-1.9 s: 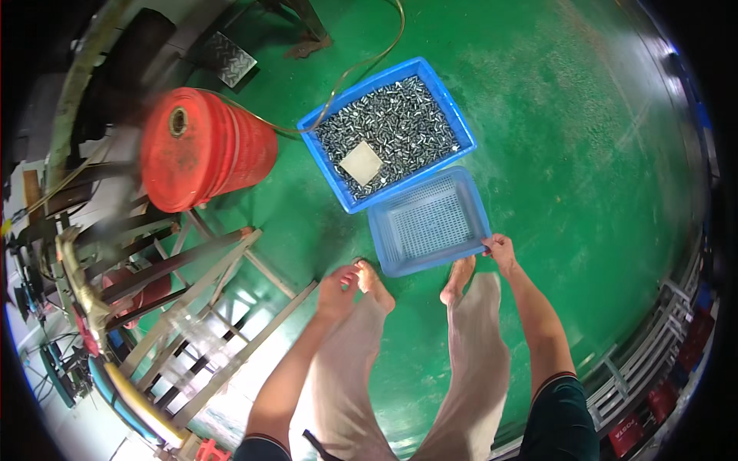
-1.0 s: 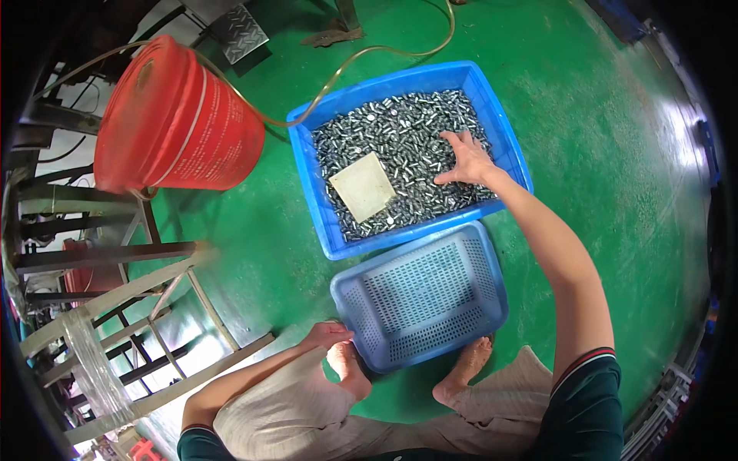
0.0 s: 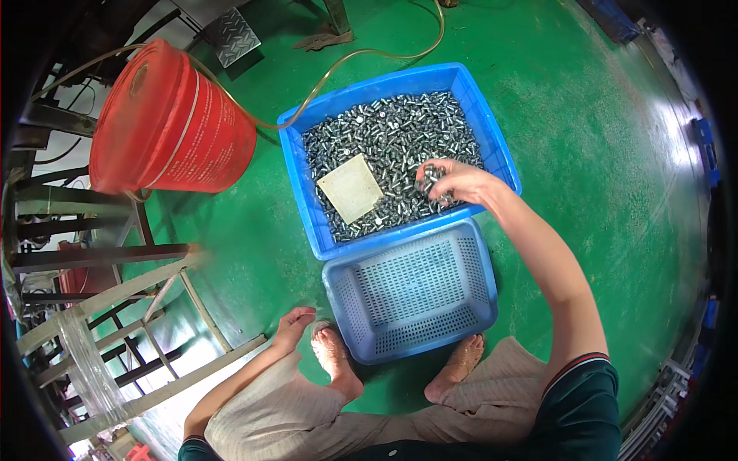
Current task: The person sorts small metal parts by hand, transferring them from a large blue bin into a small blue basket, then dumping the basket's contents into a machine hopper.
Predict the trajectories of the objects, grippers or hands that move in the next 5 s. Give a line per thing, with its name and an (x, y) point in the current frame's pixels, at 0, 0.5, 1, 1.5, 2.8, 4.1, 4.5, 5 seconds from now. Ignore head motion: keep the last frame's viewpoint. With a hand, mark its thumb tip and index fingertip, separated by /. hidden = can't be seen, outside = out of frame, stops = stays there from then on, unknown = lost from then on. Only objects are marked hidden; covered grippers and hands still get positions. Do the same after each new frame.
handful of small metal parts: (435, 183) (420, 286) (408, 286) (408, 286) hidden hidden hidden hidden
left hand: (310, 317)/(314, 311) (308, 310)/(311, 304) (295, 312)/(298, 306) (293, 306)/(295, 299) (289, 304)/(292, 298) (293, 297)/(297, 291) (285, 293)/(288, 287) (282, 297)/(285, 291)
right hand: (432, 195)/(419, 179) (415, 287)/(401, 272) (426, 115)/(427, 112) (402, 180)/(404, 146) (371, 159)/(380, 123) (426, 156)/(434, 145) (395, 193)/(404, 157) (415, 184)/(407, 175)

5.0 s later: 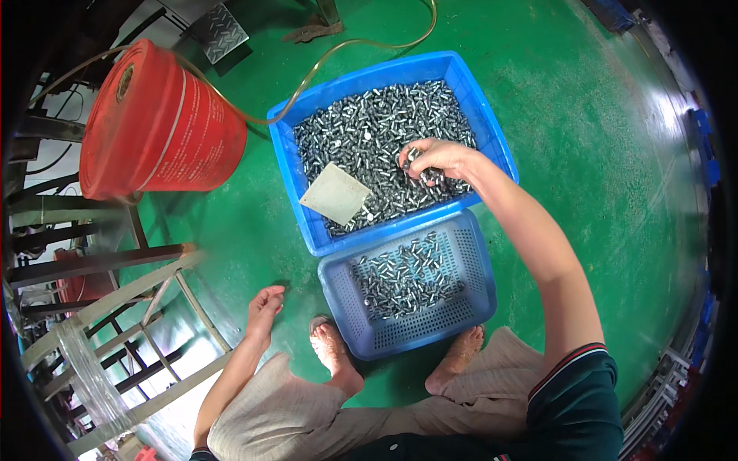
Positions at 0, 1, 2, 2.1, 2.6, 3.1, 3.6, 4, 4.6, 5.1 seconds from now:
handful of small metal parts: hidden hidden hidden hidden (405, 173) (420, 188) hidden hidden hidden hidden
handful of small metal parts: hidden hidden hidden hidden hidden hidden hidden (341, 115) (357, 162) (392, 221)
left hand: (279, 295)/(282, 289) (270, 286)/(272, 280) (269, 277)/(272, 271) (274, 278)/(277, 272) (272, 284)/(274, 280) (269, 288)/(272, 283) (266, 282)/(269, 276) (268, 290)/(270, 285) (263, 287)/(265, 282) (264, 281)/(267, 275)
right hand: (413, 176)/(403, 167) (360, 162)/(357, 123) (392, 162)/(390, 150) (399, 141)/(404, 117) (401, 197)/(397, 159) (419, 207)/(406, 199) (366, 156)/(363, 162) (335, 134)/(330, 108) (366, 180)/(352, 160) (398, 243)/(388, 237)

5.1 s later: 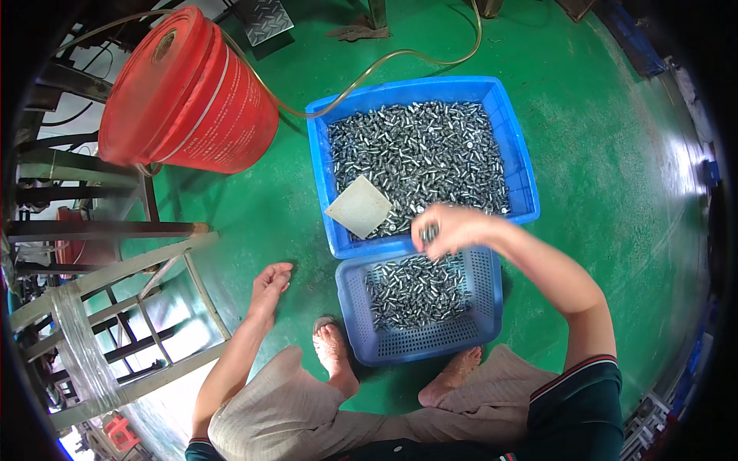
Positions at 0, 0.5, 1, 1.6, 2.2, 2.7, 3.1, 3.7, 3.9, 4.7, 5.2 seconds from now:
handful of small metal parts: hidden hidden (431, 201) (438, 278) hidden hidden hidden hidden hidden hidden hidden
handful of small metal parts: hidden hidden hidden hidden hidden (421, 196) (434, 283) hidden hidden hidden hidden
right hand: (433, 256)/(423, 248) (411, 191)/(423, 146) (432, 219)/(423, 185) (444, 291)/(427, 274) (405, 215)/(405, 170) (421, 213)/(414, 204) (438, 291)/(423, 276) (431, 209)/(449, 172) (435, 216)/(440, 180) (432, 198)/(425, 187) (420, 138)/(433, 106)

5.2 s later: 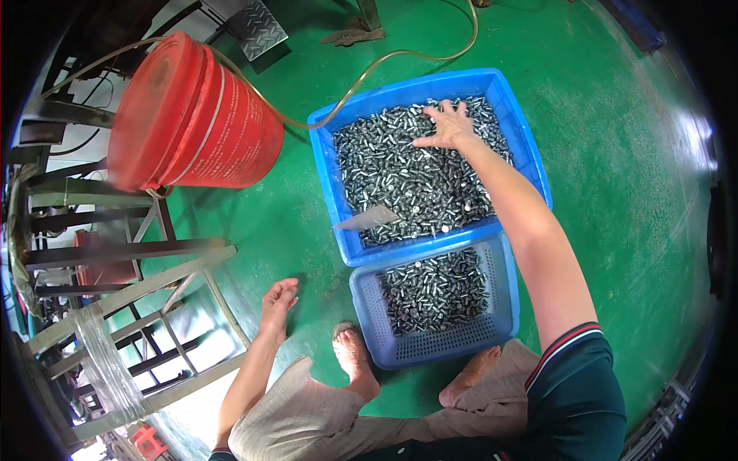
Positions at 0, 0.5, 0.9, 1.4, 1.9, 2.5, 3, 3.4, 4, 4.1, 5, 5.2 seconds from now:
handful of small metal parts: hidden (435, 187) (445, 230) hidden hidden hidden hidden hidden hidden hidden hidden hidden
right hand: (415, 147)/(425, 112) (430, 206)/(427, 176) (447, 252)/(436, 245) (401, 185)/(392, 149) (413, 220)/(404, 184) (435, 243)/(422, 238) (450, 187)/(459, 167) (430, 229)/(441, 191) (446, 213)/(438, 206) (449, 213)/(441, 207) (407, 221)/(418, 180) (413, 242)/(415, 200)

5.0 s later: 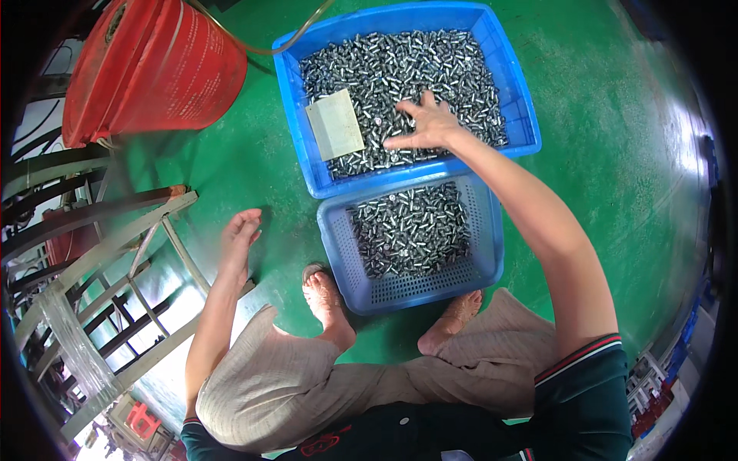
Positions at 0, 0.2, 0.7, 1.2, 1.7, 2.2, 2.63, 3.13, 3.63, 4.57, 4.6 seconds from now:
small blue perforated basket: (412, 240) (412, 240) (412, 240) (412, 240) (410, 246) (426, 283) hidden hidden hidden hidden hidden
handful of small metal parts: hidden (402, 143) (425, 139) hidden hidden hidden hidden hidden hidden hidden hidden
left hand: (255, 220)/(259, 215) (261, 218)/(265, 213) (262, 233)/(265, 227) (296, 231)/(301, 228) (330, 282)/(332, 276) (319, 320)/(320, 312) unknown
right hand: (387, 148)/(400, 107) (393, 171)/(396, 128) (414, 149)/(407, 140) (458, 231)/(451, 220) (485, 238)/(497, 237) (521, 271)/(530, 271) unknown

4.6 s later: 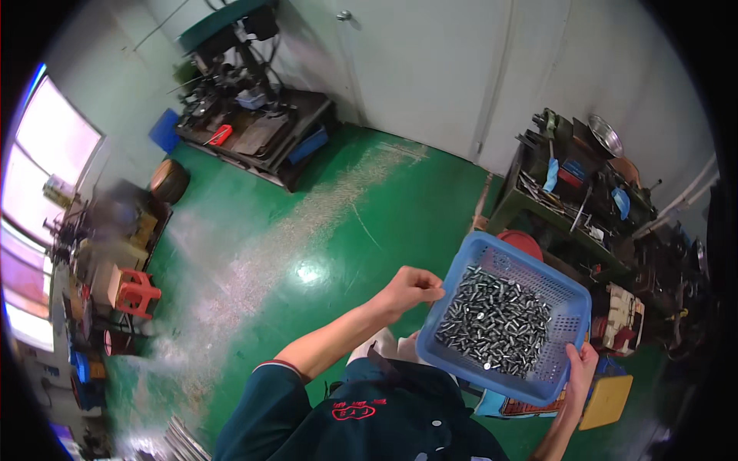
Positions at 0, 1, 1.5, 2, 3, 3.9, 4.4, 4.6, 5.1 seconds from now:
small blue perforated basket: (505, 318) (594, 167) (607, 134) (611, 120) (611, 110) (610, 108) (609, 104) (608, 102) (606, 98)
left hand: (435, 292)/(436, 292) (556, 129)/(557, 134) (571, 110)/(571, 115) stops
right hand: (566, 346)/(566, 349) (651, 212)/(652, 215) (655, 152)/(656, 155) (653, 123)/(657, 123) (644, 98)/(647, 102) (641, 92)/(645, 96) (639, 87)/(642, 90) (638, 85)/(640, 87) (633, 79)/(635, 81)

